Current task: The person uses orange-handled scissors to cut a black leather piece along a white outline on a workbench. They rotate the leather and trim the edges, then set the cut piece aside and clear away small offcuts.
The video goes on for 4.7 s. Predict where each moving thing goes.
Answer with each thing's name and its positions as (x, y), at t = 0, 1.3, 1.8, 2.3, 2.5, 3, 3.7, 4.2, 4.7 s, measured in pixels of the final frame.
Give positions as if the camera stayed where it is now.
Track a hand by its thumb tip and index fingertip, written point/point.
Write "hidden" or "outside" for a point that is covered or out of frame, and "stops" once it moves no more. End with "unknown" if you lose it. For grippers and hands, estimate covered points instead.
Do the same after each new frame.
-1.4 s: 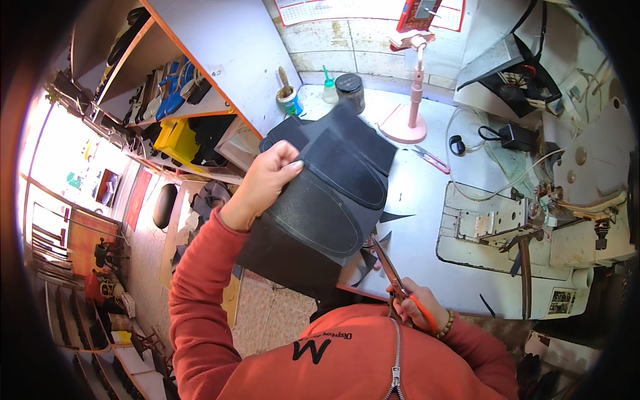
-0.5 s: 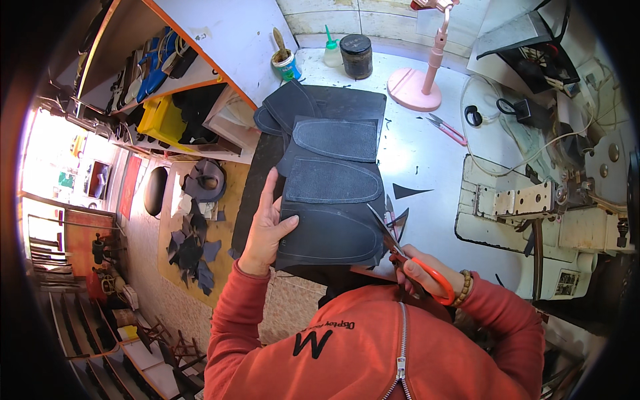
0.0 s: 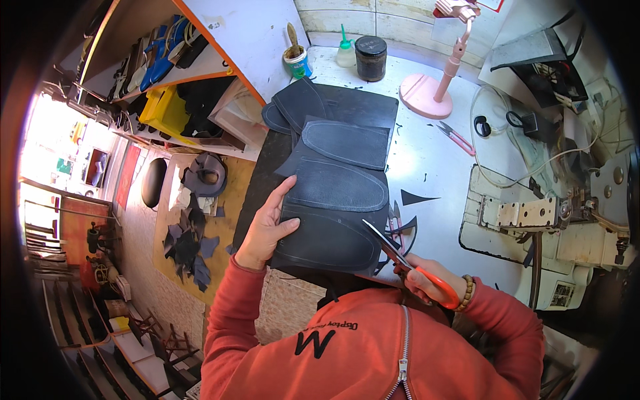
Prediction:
orange-handled scissors: (404, 263) (392, 247) (381, 241) (373, 243) (367, 243) (365, 244) (364, 245) (350, 241) (348, 242)
black leather sheet with white outlines: (335, 192) (330, 201) (323, 201) (321, 205) (322, 205) (323, 206) stops
left hand: (301, 225)/(295, 179) (300, 238)/(306, 197) (294, 238)/(301, 197) (290, 239)/(300, 199) (293, 241)/(303, 199) (296, 244)/(304, 200) (301, 244)/(309, 202) (296, 241)/(306, 197) (295, 243)/(296, 188)
right hand: (409, 273)/(401, 278) (386, 266)/(398, 252) (382, 239)/(401, 258) (372, 249)/(377, 256) (365, 246)/(373, 258) (361, 247)/(372, 260) (355, 259)/(367, 254) (340, 251)/(358, 252) (333, 251)/(356, 257)

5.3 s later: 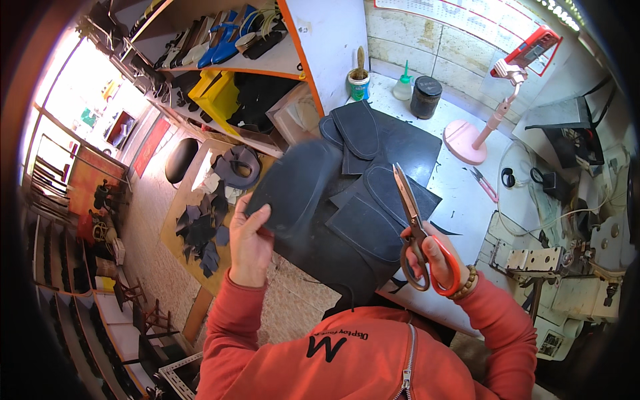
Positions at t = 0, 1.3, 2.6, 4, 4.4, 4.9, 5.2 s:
orange-handled scissors: (417, 230) (423, 267) (425, 264) (429, 257) (428, 257) (429, 257) (437, 249)
black leather insole piece: (294, 188) (355, 203) (360, 201) (370, 212) (370, 213) (372, 213) (377, 217)
left hand: (279, 214)/(272, 192) (378, 223)/(383, 206) (381, 222)/(390, 208) (392, 234)/(398, 225) (394, 235)/(400, 226) (394, 238)/(400, 225) (396, 245)/(402, 233)
right hand: (428, 239)/(403, 236) (425, 284)/(403, 261) (437, 273)/(405, 267) (440, 261)/(405, 260) (438, 260)/(405, 262) (441, 260)/(408, 260) (448, 253)/(412, 251)

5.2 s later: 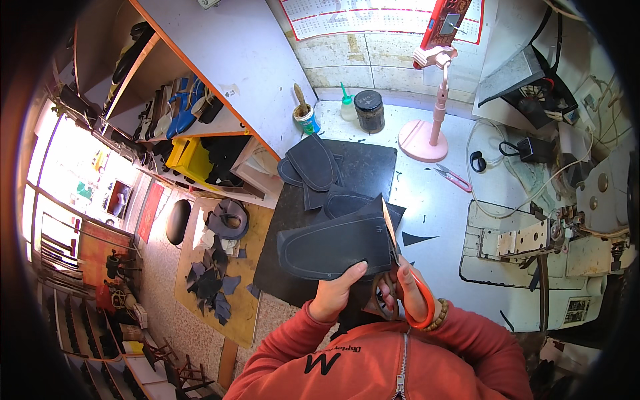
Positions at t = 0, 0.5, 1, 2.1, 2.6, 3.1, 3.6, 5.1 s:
orange-handled scissors: (399, 262) (400, 264) (388, 281) (389, 281) (390, 273) (391, 262) (396, 259) (401, 268)
black leather insole piece: (336, 245) (339, 247) (308, 205) (319, 213) (333, 222) (346, 231) (354, 240) (347, 263)
left hand: (361, 266)/(366, 253) (362, 268)/(366, 253) (309, 233)/(305, 220) (317, 241)/(313, 224) (332, 254)/(333, 233) (339, 262)/(342, 242) (346, 269)/(351, 252) (330, 288)/(342, 274)
right hand: (406, 265)/(379, 269) (407, 268)/(381, 275) (397, 286)/(376, 283) (384, 289)/(377, 282) (387, 283)/(378, 271) (394, 275)/(377, 266) (395, 271)/(381, 260) (405, 279)/(391, 276)

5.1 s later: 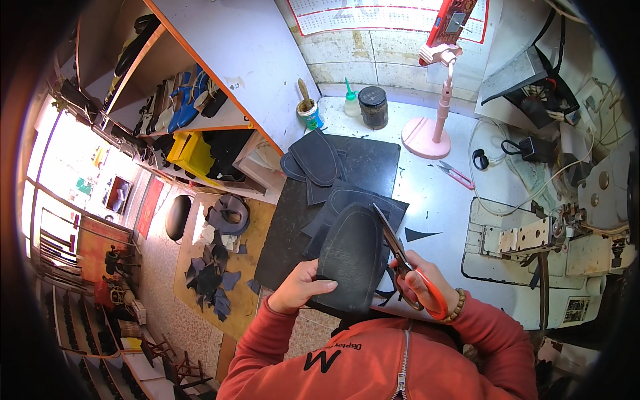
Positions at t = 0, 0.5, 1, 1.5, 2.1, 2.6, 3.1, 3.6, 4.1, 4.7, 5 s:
orange-handled scissors: (405, 263) (409, 272) (409, 265) (420, 224) (440, 248) (436, 279) (452, 278) (434, 276) (429, 275) stops
black leather sheet with white outlines: (355, 200) (355, 200) (355, 200) (355, 200) (355, 200) (380, 246) (367, 204) (367, 227) (361, 231) stops
black leather insole piece: (351, 258) (342, 262) (332, 268) (360, 251) (318, 179) (302, 184) stops
left hand: (333, 283)/(345, 269) (318, 281)/(332, 267) (315, 281)/(331, 267) (347, 246)/(356, 237) (286, 177)/(288, 174) (345, 234)/(344, 225) (323, 189)/(316, 156) (300, 206)/(291, 170) (302, 210)/(293, 176) (302, 213)/(294, 180) (303, 213)/(295, 182)
right hand: (409, 274)/(394, 271) (412, 282)/(399, 278) (407, 276)/(404, 273) (392, 246)/(399, 216) (430, 258)/(423, 249) (432, 286)/(424, 285) (440, 294)/(444, 278) (429, 299)/(422, 274) (418, 301)/(420, 271) (416, 302)/(417, 268) (415, 302)/(416, 264)

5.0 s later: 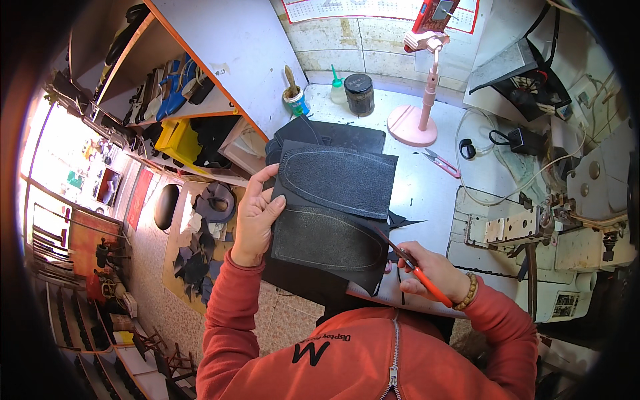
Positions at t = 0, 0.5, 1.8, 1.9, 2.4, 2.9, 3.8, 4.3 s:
orange-handled scissors: (410, 263) (411, 263) (397, 271) (398, 272) (392, 271) (393, 271) (394, 269) (395, 242)
black leather sheet with white outlines: (332, 211) (331, 210) (315, 233) (313, 234) (321, 245) (319, 241) (338, 245) (364, 228)
left hand: (283, 197)/(276, 166) (284, 197)/(277, 165) (303, 240)/(317, 199) (308, 242)/(322, 201) (316, 245)/(332, 208) (317, 249)/(335, 208) (342, 259)/(361, 197) (347, 242)/(349, 206)
right hand: (397, 289)/(399, 251) (396, 285)/(401, 258) (391, 296)/(398, 273) (391, 296)/(396, 272) (387, 291)/(387, 270) (386, 293)/(389, 271) (381, 291)/(385, 267) (395, 253)/(385, 249)

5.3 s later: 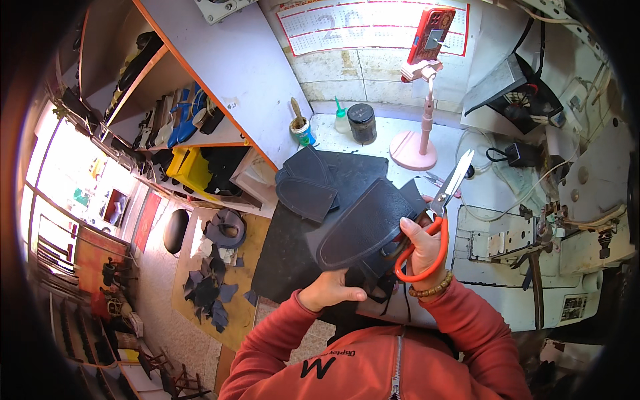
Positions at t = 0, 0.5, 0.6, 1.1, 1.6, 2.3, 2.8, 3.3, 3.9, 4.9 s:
orange-handled scissors: (438, 207) (382, 281) (378, 285) (373, 277) (373, 276) (374, 276) (376, 277) (380, 261) (382, 260) (388, 253)
black leather insole piece: (365, 228) (293, 227) (293, 228) (301, 233) (302, 233) (304, 232) (306, 233) (317, 238) (320, 238) (323, 240)
left hand: (366, 288)/(367, 243) (309, 239)/(304, 224) (311, 241)/(305, 223) (322, 245)/(321, 227) (322, 245)/(323, 227) (324, 246)/(326, 227) (326, 245)/(329, 227) (339, 256)/(337, 239) (341, 255)/(337, 239) (344, 260)/(347, 247)
right hand: (403, 222)/(417, 199) (378, 290)/(369, 271) (373, 298)/(365, 277) (374, 286)/(359, 275) (376, 285)/(360, 275) (375, 283)/(362, 279) (378, 282)/(365, 281) (387, 271)/(364, 267) (387, 268)/(364, 268) (392, 258)/(378, 259)

